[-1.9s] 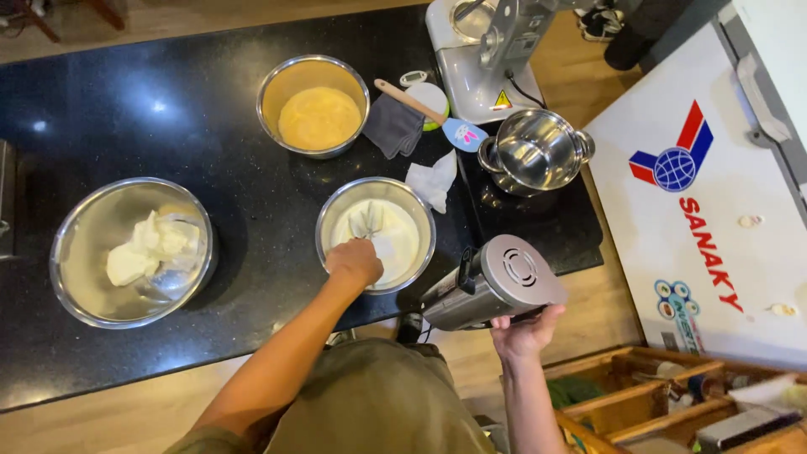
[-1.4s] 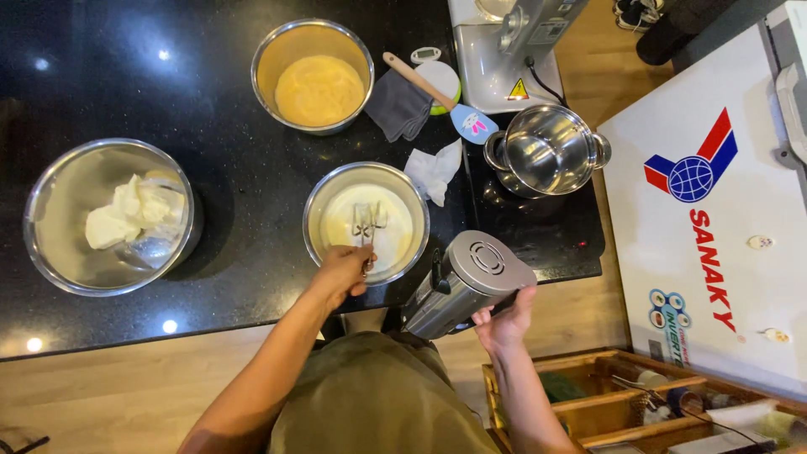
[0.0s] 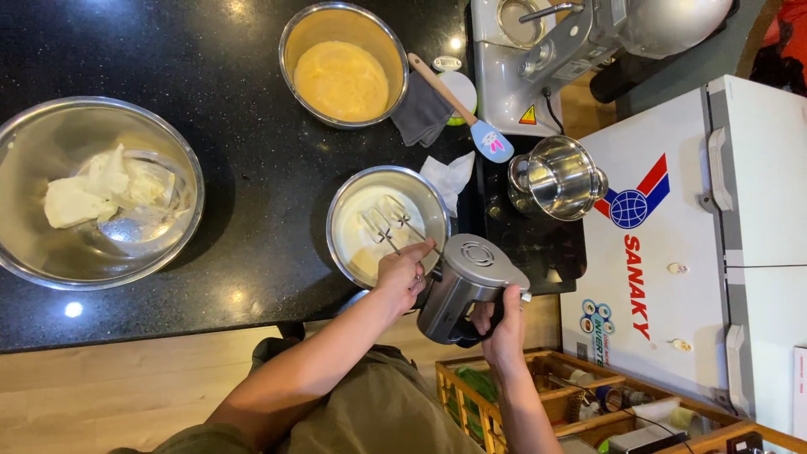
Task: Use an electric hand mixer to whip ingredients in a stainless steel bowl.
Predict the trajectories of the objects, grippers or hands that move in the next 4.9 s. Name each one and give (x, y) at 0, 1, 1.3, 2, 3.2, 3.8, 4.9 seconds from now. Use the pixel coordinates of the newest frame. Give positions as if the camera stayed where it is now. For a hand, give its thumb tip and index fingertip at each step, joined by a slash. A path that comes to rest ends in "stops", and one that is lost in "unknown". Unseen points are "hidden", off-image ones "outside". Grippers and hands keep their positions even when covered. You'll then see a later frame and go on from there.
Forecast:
silver and black electric hand mixer: (469, 288) (441, 266) (446, 273) (470, 275) (457, 272) (416, 216) (412, 206)
metal mixer beater: (382, 233) (382, 233) (382, 233) (382, 222) (400, 226) hidden hidden
left hand: (428, 243)/(432, 243) (413, 248)/(415, 252) (418, 243)/(419, 252) (397, 236)/(405, 240) (411, 236)/(415, 240) (311, 185)/(324, 195) (391, 161)/(404, 154)
right hand: (519, 289)/(493, 313) (444, 286)/(460, 278) (446, 294)/(455, 286) (482, 272)/(480, 297) (463, 277)/(461, 279) (397, 190)/(427, 203) (391, 196)/(429, 200)

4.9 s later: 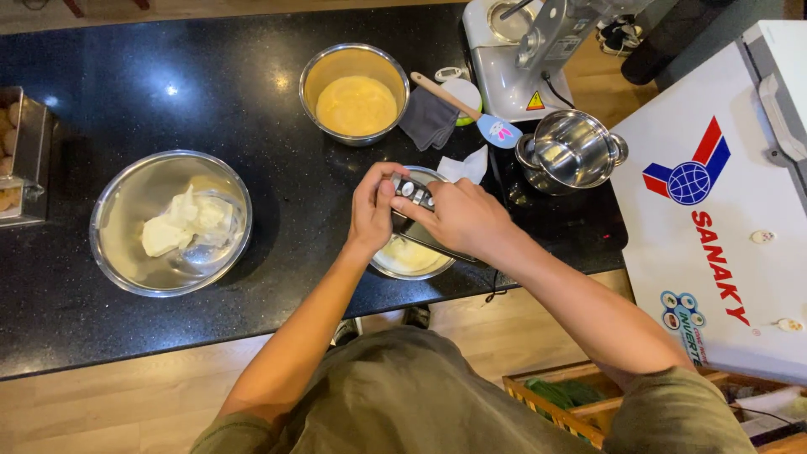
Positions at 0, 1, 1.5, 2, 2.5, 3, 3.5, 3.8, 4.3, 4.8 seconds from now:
silver and black electric hand mixer: (419, 214) (410, 219) (402, 219) (403, 218) (403, 221) (397, 217) (402, 219) (409, 223) (392, 228) (413, 202)
left hand: (390, 179)/(404, 172) (385, 190)/(397, 181) (371, 183)/(384, 179) (374, 184)/(388, 178) (375, 191)/(389, 185) (367, 184)/(378, 177) (375, 186)/(388, 178) (385, 190)/(398, 186) (360, 195)/(373, 189) (386, 168)/(398, 163)
right hand: (394, 207)/(434, 206) (389, 211)/(427, 213) (377, 208)/(408, 215) (379, 208)/(416, 212) (381, 215)/(419, 214) (371, 210)/(412, 213) (380, 211)/(417, 208) (389, 216)/(424, 216) (367, 221)/(408, 219) (390, 192)/(430, 195)

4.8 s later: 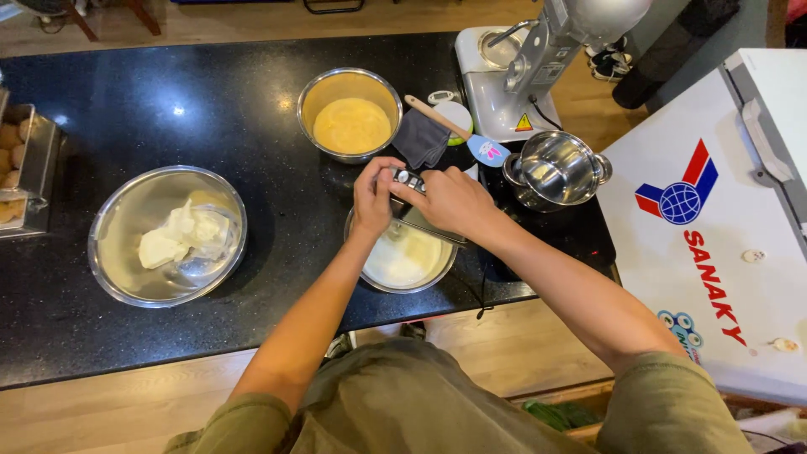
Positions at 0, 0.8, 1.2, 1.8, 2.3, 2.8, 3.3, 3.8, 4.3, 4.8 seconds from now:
silver and black electric hand mixer: (414, 202) (403, 228) (420, 209) (408, 218) (412, 218) (417, 220) (419, 222) (422, 219) stops
left hand: (388, 169)/(399, 166) (378, 198)/(387, 194) (396, 178)/(405, 176) (383, 185)/(392, 183) (389, 185)/(396, 181) stops
right hand: (392, 190)/(430, 195) (385, 217)/(417, 218) (399, 195)/(432, 200) (392, 198)/(422, 209) (404, 182)/(415, 205) (400, 226)/(406, 174) (405, 227)/(394, 176) (411, 226)/(396, 174) stops

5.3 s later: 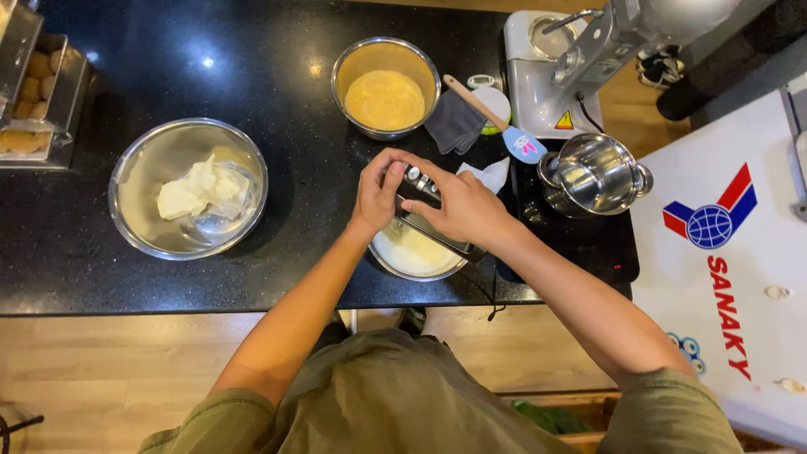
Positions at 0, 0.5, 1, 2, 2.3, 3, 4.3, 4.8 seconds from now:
left hand: (401, 163)/(411, 163) (404, 155)/(415, 155) (396, 154)/(399, 141) (294, 379)/(307, 333) (306, 388)/(318, 324) (330, 271)/(357, 232) (439, 335)/(435, 315) (453, 236)/(467, 223)
right hand: (406, 210)/(400, 154) (404, 202)/(406, 148) (408, 195)/(412, 142) (407, 200)/(407, 146) (408, 201)/(408, 146) (411, 207)/(411, 154) (400, 214)/(408, 158) (415, 228)/(408, 173)

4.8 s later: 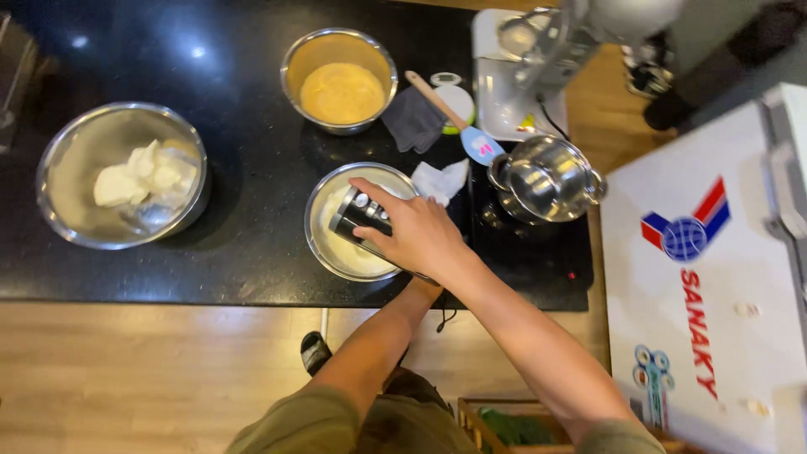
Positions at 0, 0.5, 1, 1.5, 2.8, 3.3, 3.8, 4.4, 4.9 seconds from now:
white paper towel: (440, 180) (408, 234) (377, 284) (366, 276) (368, 276) (358, 276) (354, 278) (358, 271) (360, 271)
left hand: (426, 238)/(441, 225) (435, 264)/(435, 246) (353, 302)/(358, 286) (333, 280)/(340, 271) (354, 283)/(356, 272) (350, 286)/(337, 225) (348, 286)/(320, 205) (351, 278)/(320, 205) (352, 277)/(319, 203)
right hand: (357, 236)/(352, 177) (362, 241)/(349, 182) (348, 232)/(343, 176) (353, 221)/(360, 167) (344, 234)/(350, 176) (344, 222)/(354, 166) (344, 187)/(358, 166) (343, 195)/(356, 166) (339, 217)/(355, 162)

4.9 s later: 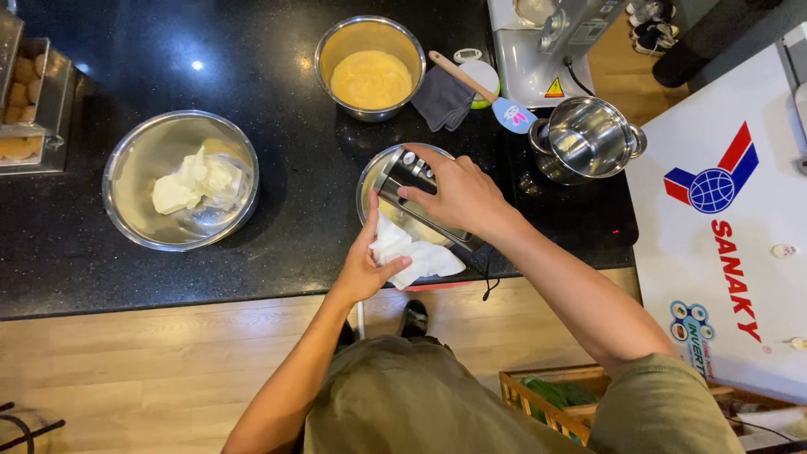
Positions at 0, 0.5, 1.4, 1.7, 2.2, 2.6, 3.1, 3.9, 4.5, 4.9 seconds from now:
silver and black electric hand mixer: (417, 192) (420, 193) (423, 189) (427, 192) (425, 193) (408, 189) (428, 180) (421, 213) (445, 208) (424, 191)
white paper towel: (414, 255) (414, 255) (415, 249) (418, 253) (417, 255) (410, 251) (420, 242) (415, 277) (428, 272) (413, 253)
left hand: (411, 259)/(371, 191) (411, 259)/(374, 191) (415, 256)/(379, 186) (418, 259)/(384, 190) (417, 261)/(382, 192) (406, 256)/(366, 190) (420, 248)/(384, 178) (413, 285)/(379, 213) (427, 280)/(401, 206) (414, 262)/(380, 192)
right hand: (400, 197)/(407, 144) (401, 196)/(410, 144) (405, 190)/(416, 141) (408, 192)/(417, 145) (407, 194)/(414, 147) (392, 194)/(398, 144) (410, 186)/(415, 133) (406, 217)/(411, 165) (429, 209)/(436, 158) (410, 198)/(415, 147)

